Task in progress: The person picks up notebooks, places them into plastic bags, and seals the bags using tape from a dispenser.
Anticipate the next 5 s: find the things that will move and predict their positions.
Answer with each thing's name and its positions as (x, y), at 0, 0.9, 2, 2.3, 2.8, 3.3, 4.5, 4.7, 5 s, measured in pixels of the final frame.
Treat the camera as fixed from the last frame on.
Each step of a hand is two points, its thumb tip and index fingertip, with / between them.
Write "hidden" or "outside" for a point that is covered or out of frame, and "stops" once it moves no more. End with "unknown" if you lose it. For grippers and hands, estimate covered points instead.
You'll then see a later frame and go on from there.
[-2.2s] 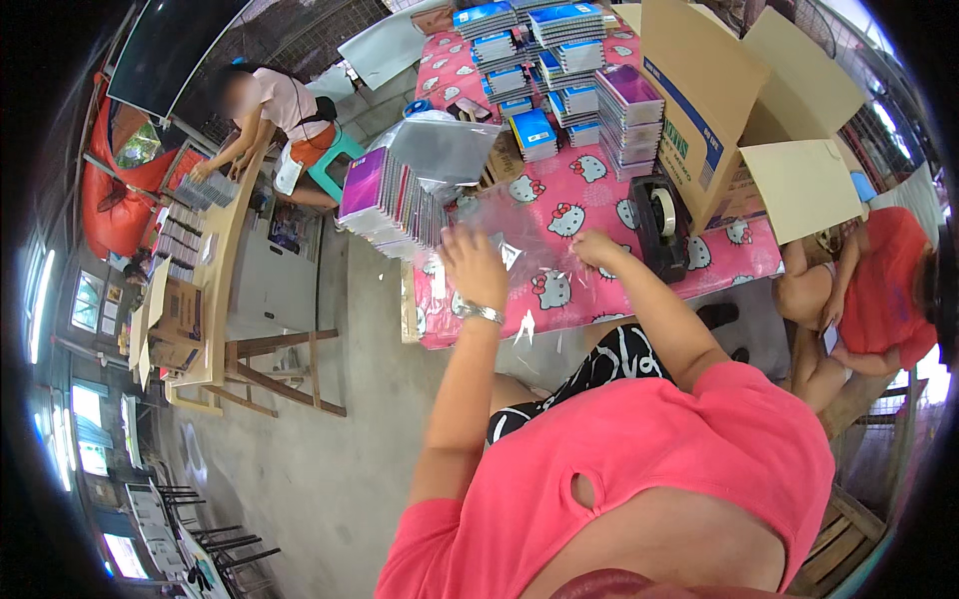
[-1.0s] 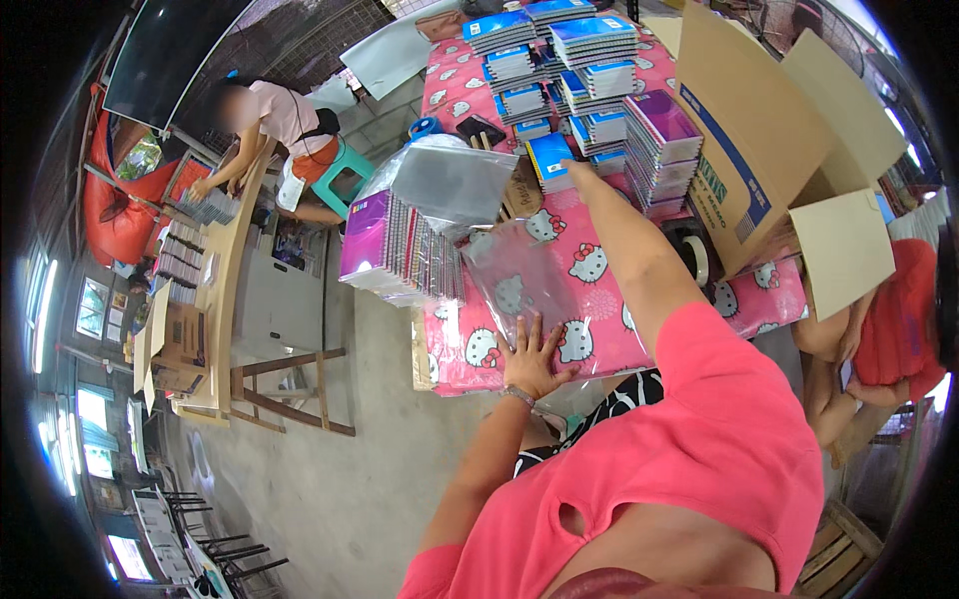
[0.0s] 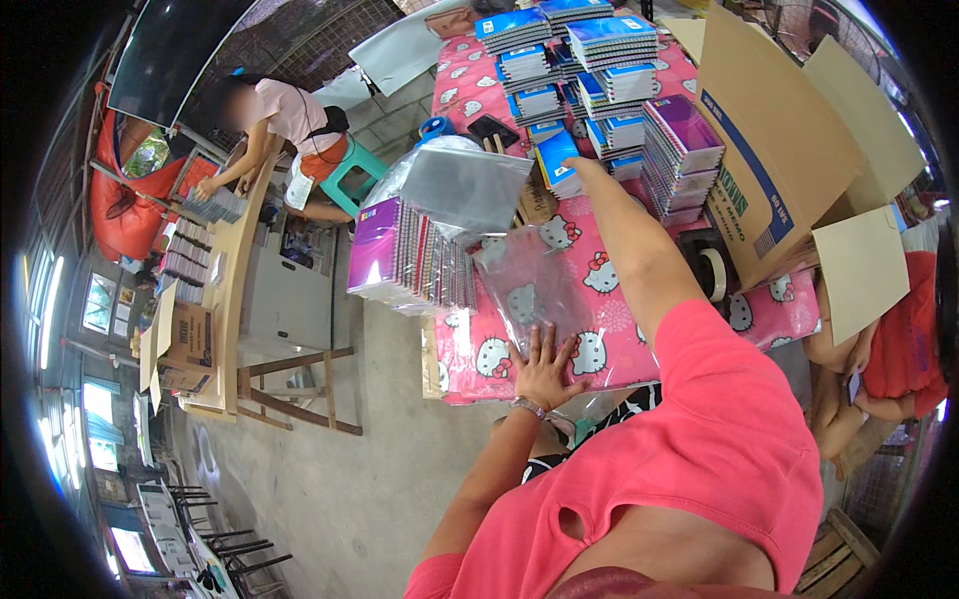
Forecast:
stack of small blue spiral notebooks: (560, 162) (645, 340) (581, 382) (583, 387) (585, 396) (598, 385) (586, 374) (581, 376) (578, 374)
clear plastic bag: (533, 294) (533, 294) (533, 294) (533, 294) (533, 294) (533, 294) (541, 317) stops
left hand: (587, 381)/(571, 335) (552, 355)/(551, 341) (567, 367)/(530, 327) (568, 377)/(538, 338) (565, 376)/(540, 337) (554, 346)/(539, 300) (582, 408)/(585, 394) stops
right hand: (560, 163)/(564, 166) (627, 300)/(618, 302) (567, 371)/(568, 312) (572, 383)/(568, 328) (574, 379)/(564, 301) (596, 323)/(597, 313) (586, 322)/(592, 322) stops

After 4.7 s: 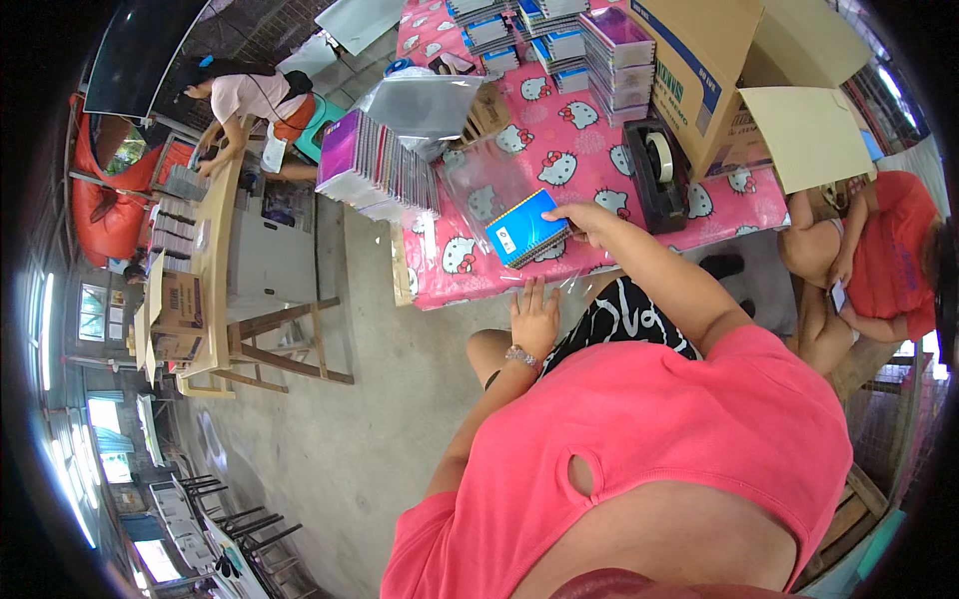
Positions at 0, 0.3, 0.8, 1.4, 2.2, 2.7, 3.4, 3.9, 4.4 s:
left hand: (554, 305)/(555, 289) (553, 305)/(553, 289) (532, 271)/(528, 266) (554, 276)/(548, 246) (566, 280)/(548, 236) (566, 278)/(552, 233) (564, 276)/(556, 234) (521, 235)/(512, 213) (481, 261)/(478, 250)
right hand: (544, 216)/(553, 219) (544, 215)/(554, 216) (559, 287)/(535, 252) (559, 223)/(552, 215) (548, 179)/(554, 190) (496, 202)/(514, 200) (513, 190)/(501, 181) (535, 207)/(519, 200) (536, 225)/(528, 215)

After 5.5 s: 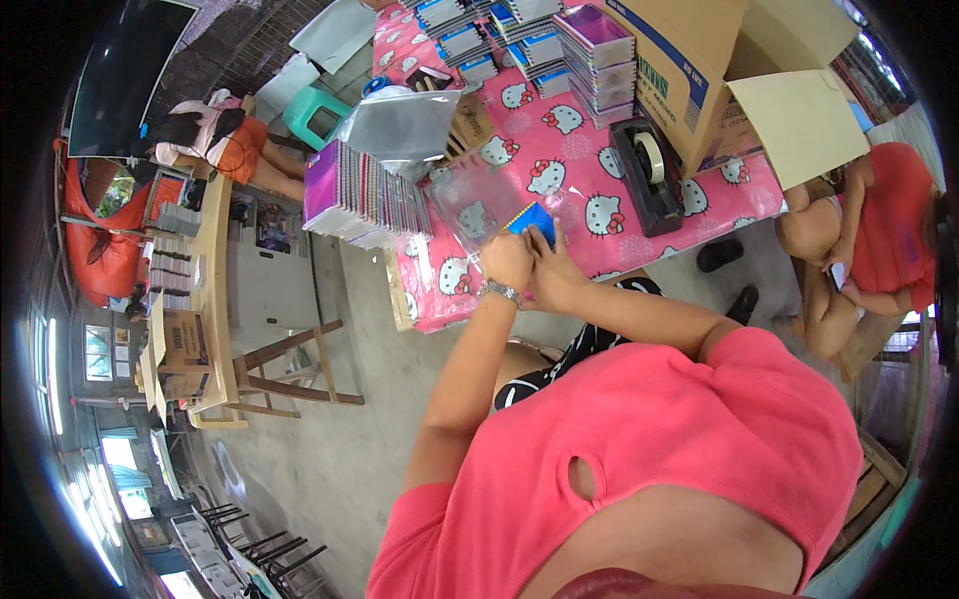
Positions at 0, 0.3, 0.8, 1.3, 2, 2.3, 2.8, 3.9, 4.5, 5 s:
stack of small blue spiral notebooks: (529, 231) (532, 233) (530, 233) (519, 235) (523, 241) (529, 240) (516, 236) (518, 252) (524, 254) (519, 248)
clear plastic bag: (526, 231) (532, 233) (530, 233) (519, 235) (523, 241) (529, 240) (513, 232) (518, 249) stops
left hand: (522, 241)/(519, 246) (532, 246)/(526, 251) (544, 261)/(528, 249) (538, 266)/(526, 244) (539, 274)/(529, 249) (537, 275)/(513, 249) (508, 281)/(492, 255) (523, 289)/(481, 259) (512, 281)/(510, 244) (535, 281)/(536, 240)
right hand: (520, 304)/(518, 250) (595, 224)/(595, 195) (676, 204)/(676, 208) (539, 245)/(546, 245) (546, 240)/(551, 219) (524, 213)/(522, 190) (571, 187)/(541, 202) (559, 276)/(552, 218) (559, 276)/(522, 259) (680, 200)/(685, 196)

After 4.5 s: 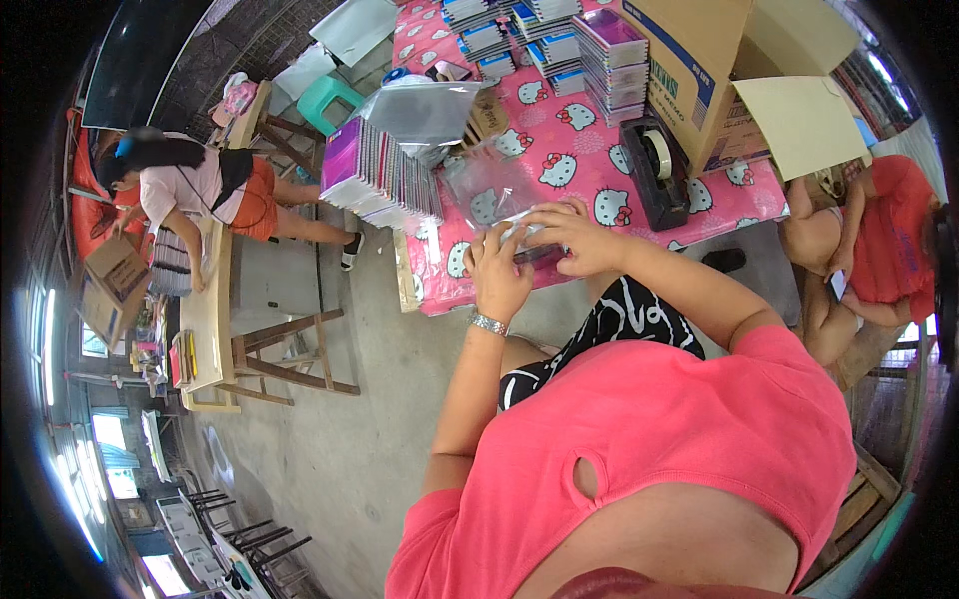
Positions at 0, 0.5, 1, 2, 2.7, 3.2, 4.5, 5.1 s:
left hand: (520, 266)/(520, 229) (542, 266)/(545, 225) (547, 270)/(549, 227) (548, 275)/(542, 227) (529, 248)/(502, 206) (525, 257)/(515, 238) (517, 240)/(511, 218) (517, 238)/(514, 220)
right hand: (566, 262)/(531, 244) (685, 197)/(690, 194) (682, 204)/(681, 208) (543, 219)/(552, 198) (529, 218)/(517, 208) (531, 254)/(515, 213) (677, 193)/(678, 196) (570, 217)/(576, 227)

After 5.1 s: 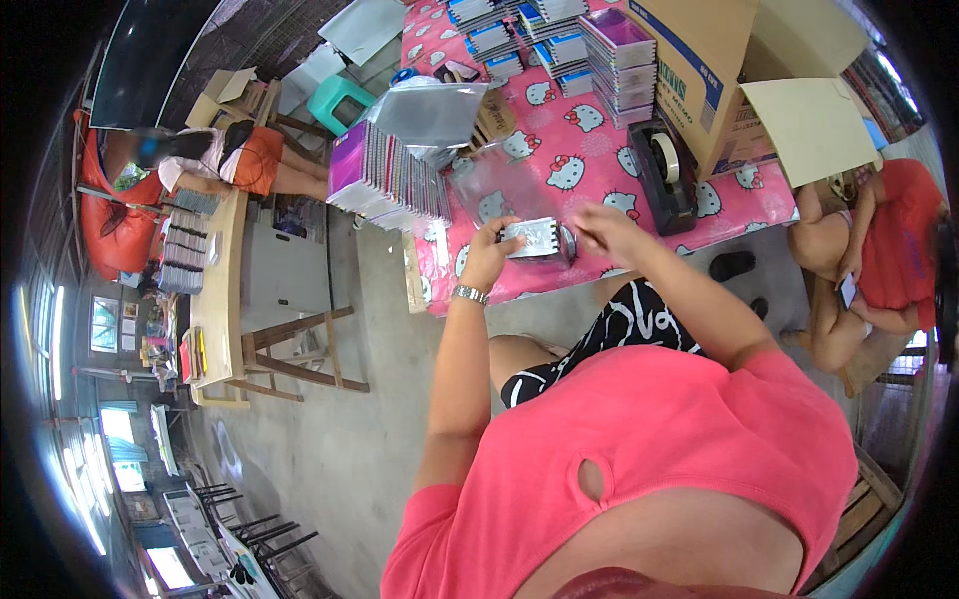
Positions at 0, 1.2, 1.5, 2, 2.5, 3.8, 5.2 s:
stack of small blue spiral notebooks: (530, 240) (530, 242) (485, 263) (526, 246) (525, 240) stops
clear plastic bag: (530, 240) (530, 242) (488, 265) (524, 242) stops
left hand: (524, 241)/(522, 223) (510, 277)/(504, 268) (535, 288)/(541, 279) (528, 262)/(497, 238) (466, 235)/(469, 230) (486, 260)/(485, 250) (574, 259)/(529, 236)
right hand: (577, 221)/(582, 231) (511, 243)/(505, 217) (506, 272)/(471, 230) (546, 268)/(533, 209) (548, 176)/(540, 164) (570, 252)/(541, 244) (693, 198)/(694, 200)

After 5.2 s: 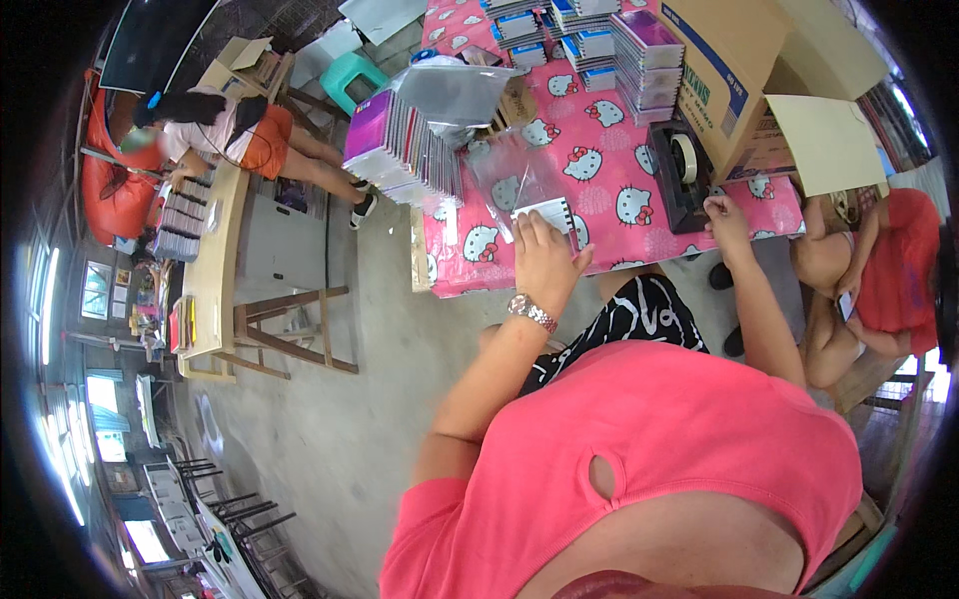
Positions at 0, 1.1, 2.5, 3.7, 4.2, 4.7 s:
left hand: (588, 248)/(545, 221) (581, 251)/(564, 213) (539, 256)/(531, 222) (536, 242)/(531, 222) (536, 224)/(530, 218) (531, 221)/(525, 205)
right hand: (707, 201)/(707, 203) (701, 226)/(701, 226) (557, 245)/(556, 227) (551, 246)/(538, 187) (545, 215)/(542, 173) (711, 191)/(715, 185)

